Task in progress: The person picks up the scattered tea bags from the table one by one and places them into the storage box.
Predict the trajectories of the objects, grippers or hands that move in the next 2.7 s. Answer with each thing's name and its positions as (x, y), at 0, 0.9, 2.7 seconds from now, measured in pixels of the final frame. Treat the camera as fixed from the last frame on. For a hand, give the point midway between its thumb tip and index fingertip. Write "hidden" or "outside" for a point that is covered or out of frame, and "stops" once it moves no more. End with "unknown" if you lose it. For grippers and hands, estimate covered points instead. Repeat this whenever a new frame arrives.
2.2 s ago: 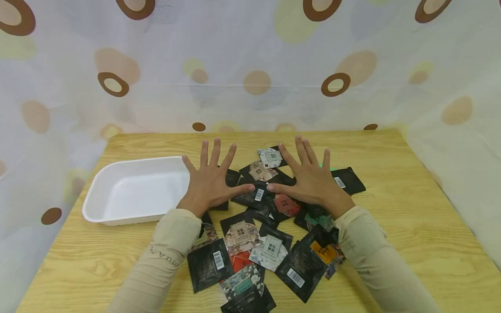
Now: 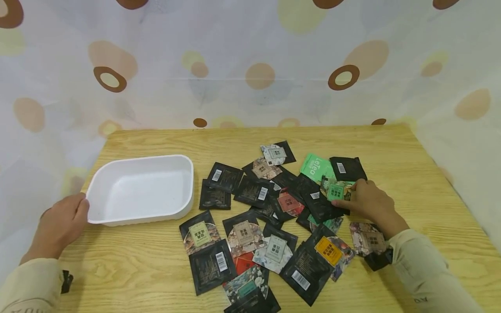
patterned tea bag with green label: (337, 190) (335, 170) (160, 202)
left hand: (94, 203) (155, 212) (160, 221)
right hand: (345, 196) (342, 185) unknown

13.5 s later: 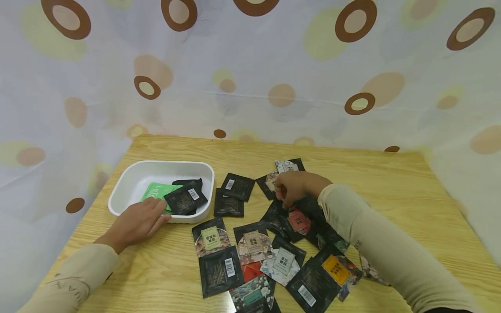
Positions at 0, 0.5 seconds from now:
right hand: (286, 202) (295, 211)

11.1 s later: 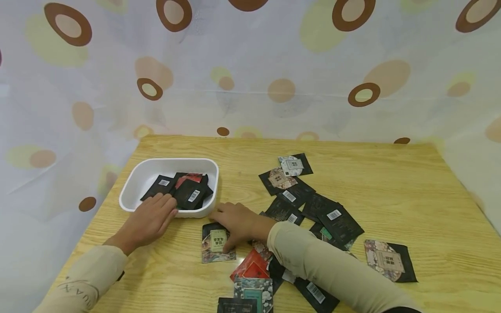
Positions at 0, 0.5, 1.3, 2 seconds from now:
patterned tea bag with pale yellow label: (218, 242) (222, 215) (194, 179) (194, 179)
right hand: (222, 232) (233, 202) (225, 167) (229, 169)

